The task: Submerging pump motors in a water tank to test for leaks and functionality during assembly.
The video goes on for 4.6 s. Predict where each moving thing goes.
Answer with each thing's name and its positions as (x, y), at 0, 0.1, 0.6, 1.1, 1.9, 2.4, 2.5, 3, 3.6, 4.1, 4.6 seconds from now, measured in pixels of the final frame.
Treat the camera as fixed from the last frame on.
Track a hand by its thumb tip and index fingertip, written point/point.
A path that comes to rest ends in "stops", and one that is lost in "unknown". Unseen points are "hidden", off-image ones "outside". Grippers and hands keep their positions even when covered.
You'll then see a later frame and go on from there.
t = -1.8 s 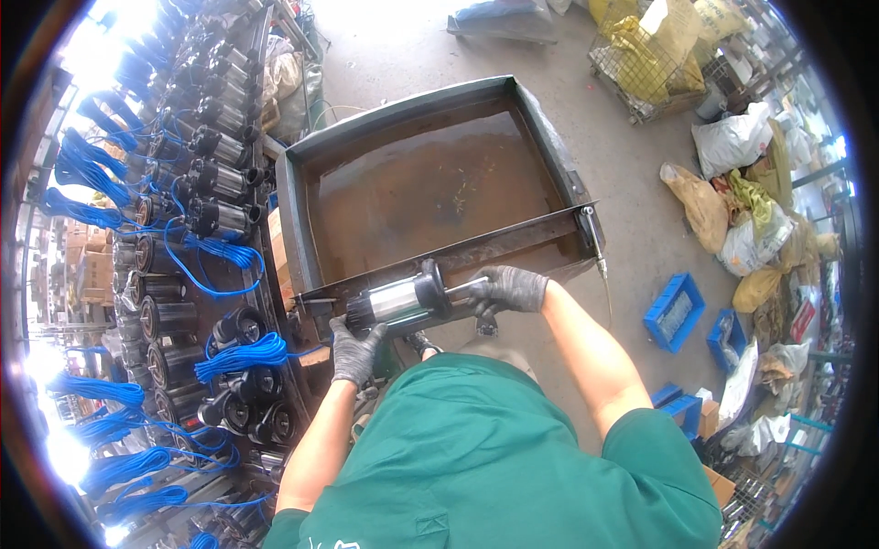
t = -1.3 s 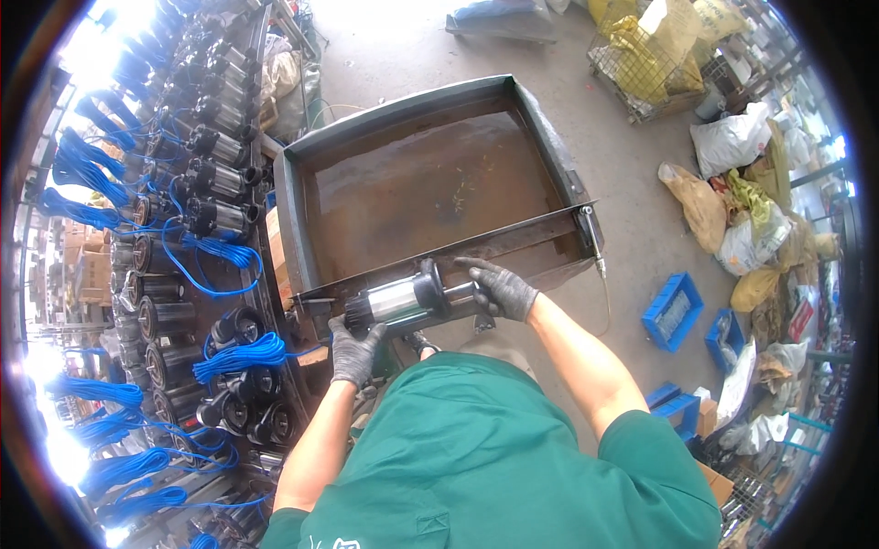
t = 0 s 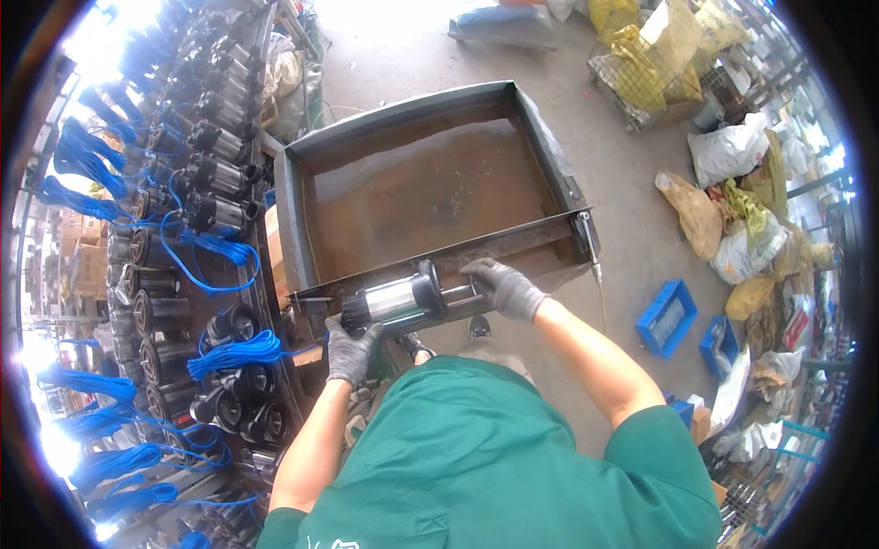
metal air nozzle with hose: (588, 236) (588, 236) (588, 236) (588, 236) (584, 231) (542, 288) (525, 294) (504, 305) (505, 303) (538, 288) (596, 238)
right hand: (470, 281)/(462, 270) (479, 291)/(464, 278) (459, 274)/(464, 275) (461, 301)/(473, 289) (573, 240)/(591, 237) (518, 259)/(515, 268) (501, 264)/(497, 275) (495, 267)/(489, 276) (490, 266)/(487, 277) (520, 264)/(519, 264) (587, 217)/(590, 216)

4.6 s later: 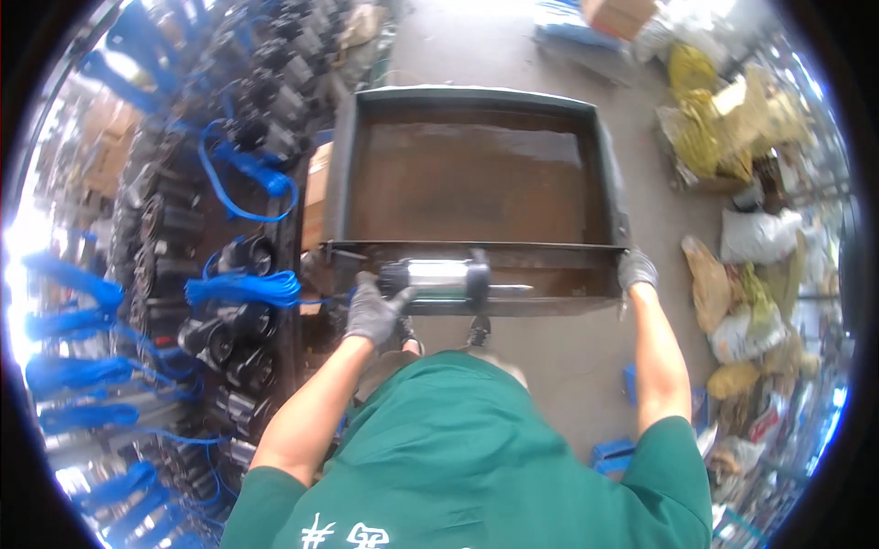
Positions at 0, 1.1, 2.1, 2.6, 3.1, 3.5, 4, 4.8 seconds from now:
T-handle metal valve fitting: (346, 254) (354, 252) (360, 283) stops
left hand: (413, 291)/(378, 279) (343, 236)/(342, 246) (351, 286)/(353, 293) (354, 291)/(360, 266) (352, 281)/(362, 267) (364, 287)/(358, 286) (355, 288)/(361, 267) (357, 296)/(356, 282)
right hand: (625, 256)/(626, 256) (473, 256)/(474, 247) stops

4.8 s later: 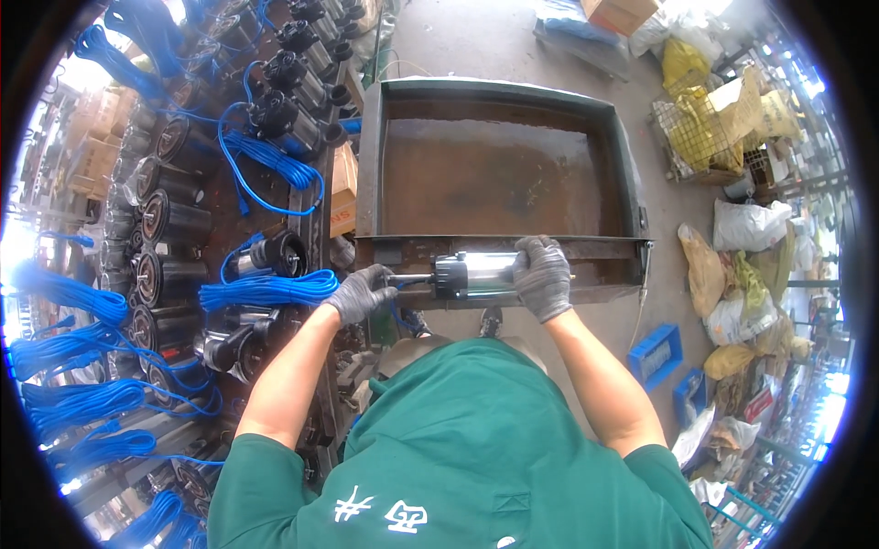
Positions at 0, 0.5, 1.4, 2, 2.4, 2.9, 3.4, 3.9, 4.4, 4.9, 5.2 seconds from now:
metal air nozzle with hose: (647, 261) (647, 261) (647, 261) (647, 261) (647, 261) (639, 264) (450, 302) (362, 293) stops
left hand: (396, 293)/(392, 278) (393, 281)/(389, 255) (387, 266)/(389, 275) (388, 258)/(385, 273) (379, 259)/(376, 266) (369, 284)/(361, 266) (422, 274)/(430, 264) (358, 268)/(366, 279) stops
right hand: (521, 254)/(520, 247) (519, 256)/(519, 245) (518, 256)/(519, 246) (516, 258)/(517, 245) (506, 256)/(510, 245) (630, 272)/(623, 276) (446, 330)/(444, 307) (514, 265)/(515, 255) (530, 269)/(527, 267) stops

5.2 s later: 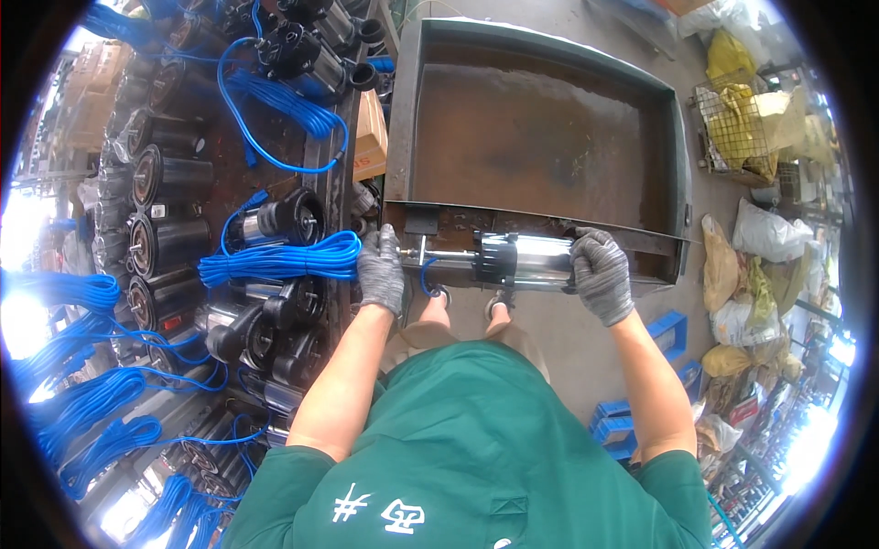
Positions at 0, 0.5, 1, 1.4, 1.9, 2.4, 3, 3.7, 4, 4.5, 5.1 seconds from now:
steel and black pump motor with blue cable: (540, 262) (540, 262) (539, 263) (538, 263) (536, 263) (561, 272) (561, 272) (555, 269) (635, 197) (569, 163) (532, 155)
metal air nozzle with hose: (394, 261) (392, 261) (392, 261) (392, 262) (392, 281) (606, 272) (669, 259) (679, 260) stops
T-handle metal valve fitting: (441, 254) (441, 254) (441, 254) (441, 254) (441, 254) (441, 254) (441, 254) (441, 254) (539, 153) (504, 151) (469, 145)
left hand: (387, 227)/(395, 240) (389, 229)/(397, 242) (391, 231)/(397, 246) (392, 227)/(398, 244) (381, 239)/(383, 236) (638, 284)/(637, 247) (414, 292)/(410, 289) (402, 318)/(395, 330) (415, 246)/(400, 236) (466, 171)/(450, 182) (458, 173)/(443, 188)
right hand: (578, 255)/(576, 254) (578, 256)/(576, 254) (575, 256)/(576, 252) (579, 251)/(576, 252) (568, 255)/(571, 245) (614, 313)/(621, 300) (663, 282)/(664, 283) (575, 253)/(577, 249) (668, 190)/(666, 191) (595, 161)/(597, 149) (566, 162)/(567, 146)

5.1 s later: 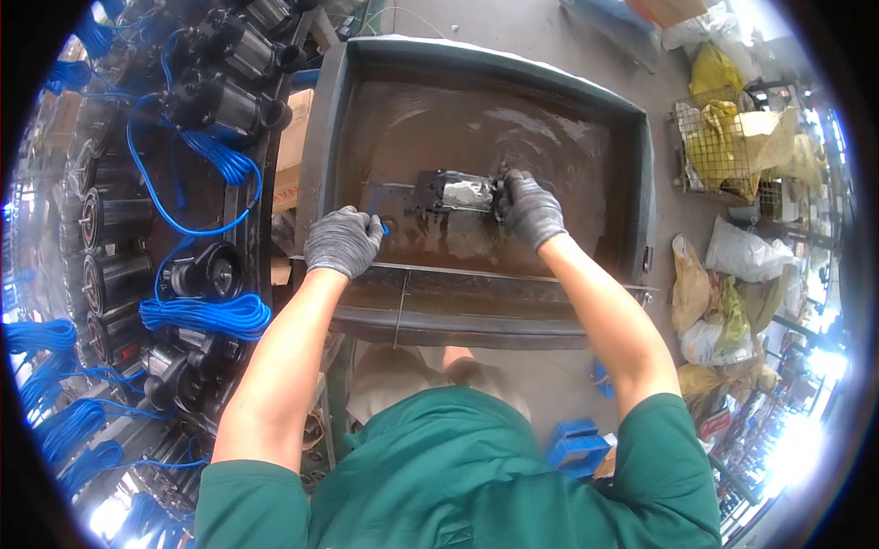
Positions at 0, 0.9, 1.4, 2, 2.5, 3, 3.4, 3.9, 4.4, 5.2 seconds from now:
left hand: (377, 218)/(364, 232) (364, 212)/(350, 221) stops
right hand: (506, 199)/(509, 180) (606, 231)/(607, 238) stops

